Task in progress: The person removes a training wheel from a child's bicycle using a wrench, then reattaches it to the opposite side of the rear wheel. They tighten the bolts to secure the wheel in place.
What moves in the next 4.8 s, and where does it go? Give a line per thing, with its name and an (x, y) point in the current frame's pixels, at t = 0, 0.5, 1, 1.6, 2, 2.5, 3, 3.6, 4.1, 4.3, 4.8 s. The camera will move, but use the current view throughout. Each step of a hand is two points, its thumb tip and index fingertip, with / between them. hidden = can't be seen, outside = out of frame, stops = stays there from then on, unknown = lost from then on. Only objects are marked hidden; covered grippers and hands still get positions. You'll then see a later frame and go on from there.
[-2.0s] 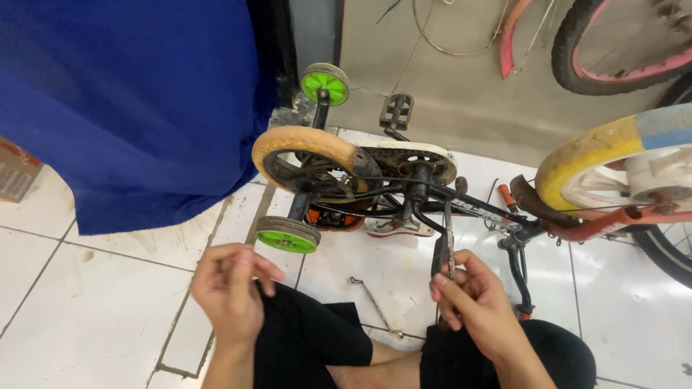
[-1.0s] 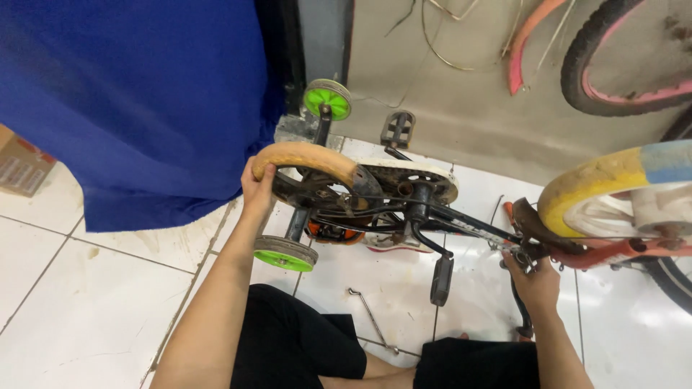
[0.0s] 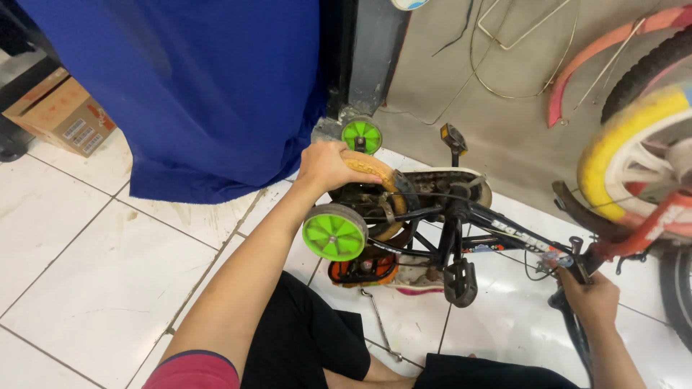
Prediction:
child's bicycle with green training wheels: (460, 221) (453, 236) (454, 232) (458, 229) (458, 226) (464, 234) (466, 233) (465, 226) (474, 221) stops
long metal ring wrench: (575, 270) (574, 275) (559, 274) (566, 271) (566, 267) (564, 286) (575, 281) (472, 251) (428, 248) (439, 235) (429, 213)
left hand: (382, 180)/(345, 167) (358, 179)/(354, 174) (351, 178)/(348, 178) (323, 218)/(315, 224) (355, 229)/(342, 225) (354, 206)/(345, 203) (355, 210)/(345, 206) (357, 209)/(342, 204) (413, 221)/(415, 204) (408, 226)/(367, 181) (390, 231)/(376, 191)
right hand: (560, 268)/(566, 280) (554, 271)/(569, 293) (542, 272)/(556, 294) (548, 271)/(557, 288) (556, 273)/(564, 284) (552, 293)/(558, 303) (560, 280)/(584, 282) (476, 262)/(472, 250) (435, 261)/(421, 274) (439, 235)/(430, 225) (429, 216)/(417, 199)

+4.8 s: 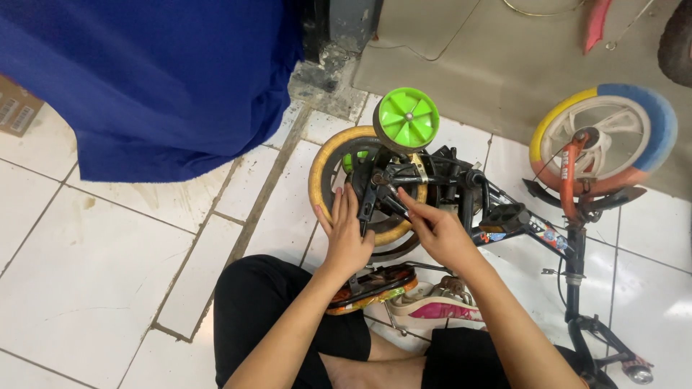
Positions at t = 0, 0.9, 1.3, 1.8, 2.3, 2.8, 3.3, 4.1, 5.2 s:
long metal ring wrench: (413, 213) (418, 216) (429, 247) (405, 260) (420, 219) (412, 227) (420, 218) (413, 222) (328, 171)
left hand: (371, 232)/(353, 186) (370, 235)/(353, 190) (378, 238)/(379, 204) (392, 247)/(397, 202) (370, 234)/(352, 191) (373, 235)/(356, 191) (372, 236)/(356, 191) (374, 233)/(358, 190) (313, 152)/(311, 152)
right hand: (413, 217)/(399, 197) (411, 214)/(402, 203) (444, 262)/(427, 266) (417, 268)/(398, 258) (415, 216)/(409, 204) (405, 228)/(397, 219) (412, 211)/(406, 215) (406, 211)/(401, 207) (403, 210)/(401, 208)

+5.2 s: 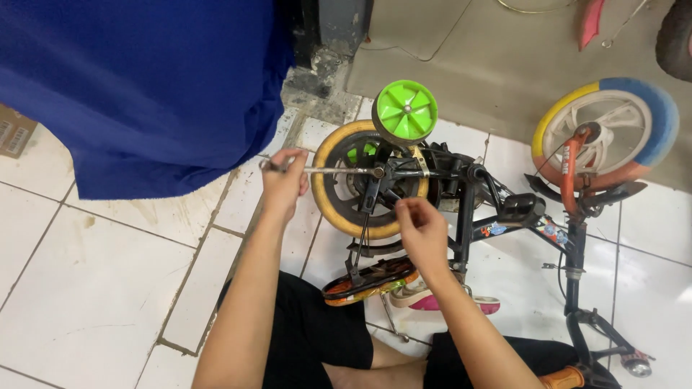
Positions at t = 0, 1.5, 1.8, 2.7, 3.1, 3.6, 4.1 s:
long metal ring wrench: (322, 170) (426, 209) (429, 208) (428, 204) (420, 213) (400, 227) (357, 231)
left hand: (306, 152)/(305, 151) (373, 235)/(374, 222) (372, 235)/(372, 219) (371, 236)/(373, 222) (372, 237)/(371, 220) (371, 237)/(370, 216) (355, 221)/(375, 220)
right hand: (398, 206)/(396, 204) (413, 200)/(412, 208) (410, 199)/(408, 203) (420, 198)/(413, 212) (405, 200)/(405, 213) (390, 213)/(384, 227) (367, 207)/(350, 220)

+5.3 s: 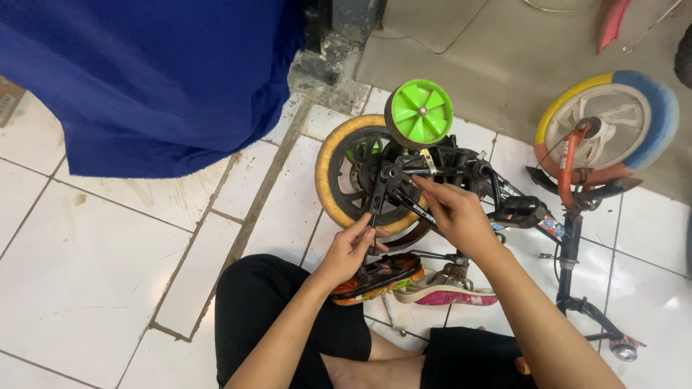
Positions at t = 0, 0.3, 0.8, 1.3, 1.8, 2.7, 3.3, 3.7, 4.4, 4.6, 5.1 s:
child's bicycle with green training wheels: (477, 205) (479, 207) (478, 205) (479, 205) (478, 208) (474, 203) (477, 203) (475, 201) (451, 202) stops
long metal ring wrench: (438, 191) (433, 199) (430, 202) (433, 203) (385, 232) (335, 133) (375, 118) (372, 118) (327, 143) (308, 163) (337, 239)
left hand: (372, 233)/(371, 209) (370, 233)/(374, 210) (370, 232)/(373, 209) (372, 235)/(374, 212) (383, 285)/(379, 265) (305, 93)/(308, 87) (377, 60)/(381, 60) (366, 82)/(352, 68) (303, 86)/(297, 80) (239, 116)/(272, 129) (305, 285)/(320, 263)
right hand: (426, 192)/(414, 178) (417, 194)/(405, 179) (416, 198)/(404, 182) (416, 201)/(406, 187) (387, 214)/(388, 199) (406, 203)/(405, 203) (410, 207)/(410, 206) (411, 200)/(406, 202) (382, 218)/(382, 218) (382, 214)/(384, 214) (343, 221)/(341, 242)

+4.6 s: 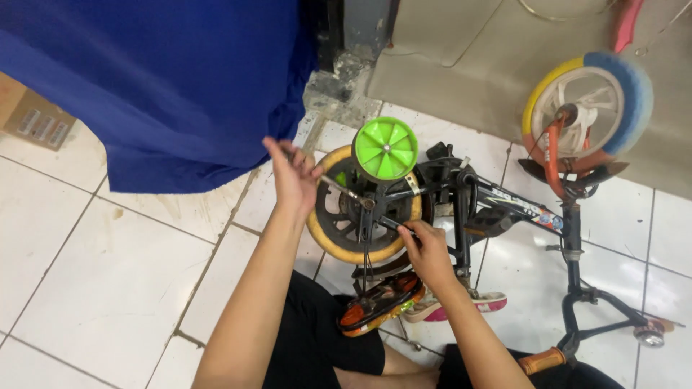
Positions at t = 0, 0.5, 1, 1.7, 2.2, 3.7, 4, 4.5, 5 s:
long metal ring wrench: (327, 180) (355, 253) (424, 220) (441, 245) (436, 243) (422, 196) (411, 156) (446, 186) (420, 229)
left hand: (263, 140)/(293, 150) (325, 298)/(339, 277) (374, 279)/(375, 269) (368, 200)/(375, 192) (365, 201)/(372, 191) (368, 228)/(363, 220) (372, 230)/(365, 222) (366, 228)/(363, 220) (366, 230)/(362, 220)
right hand: (399, 228)/(401, 228) (360, 235)/(359, 256) (403, 212)/(402, 213) (425, 235)/(420, 242) (421, 231)/(418, 239) (399, 203)/(399, 202) (383, 188)/(385, 158) (412, 191)/(423, 194) (396, 218)/(403, 228)

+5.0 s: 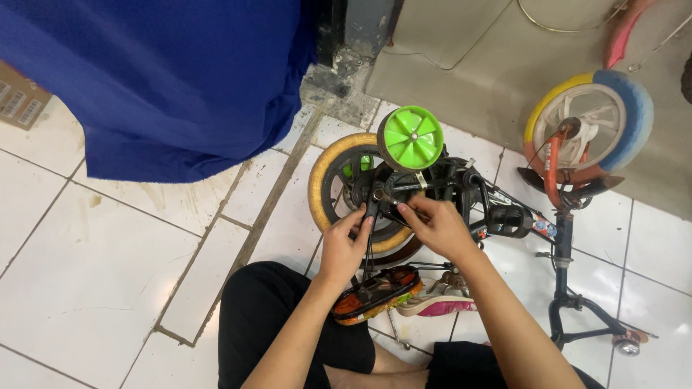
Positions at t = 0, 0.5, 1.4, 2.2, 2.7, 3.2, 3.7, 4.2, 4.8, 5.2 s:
child's bicycle with green training wheels: (466, 212) (464, 211) (468, 217) (467, 227) (471, 228) (471, 226) (470, 220) stops
long metal ring wrench: (424, 220) (409, 231) (431, 213) (366, 257) (437, 199) (435, 159) (406, 243) (391, 246) (430, 221) (420, 156)
left hand: (370, 219)/(366, 209) (368, 218)/(365, 206) (370, 226)/(367, 210) (363, 244)/(366, 225) (371, 249)/(372, 230) (370, 243)/(370, 224) stops
right hand: (401, 209)/(407, 219) (390, 214)/(391, 226) (414, 210)/(415, 223) (374, 229)/(361, 240) (411, 201)/(412, 207) (401, 175)/(410, 162) (396, 228)/(389, 243) (389, 225)/(379, 239) (409, 208)/(412, 220) (387, 187)/(394, 150)

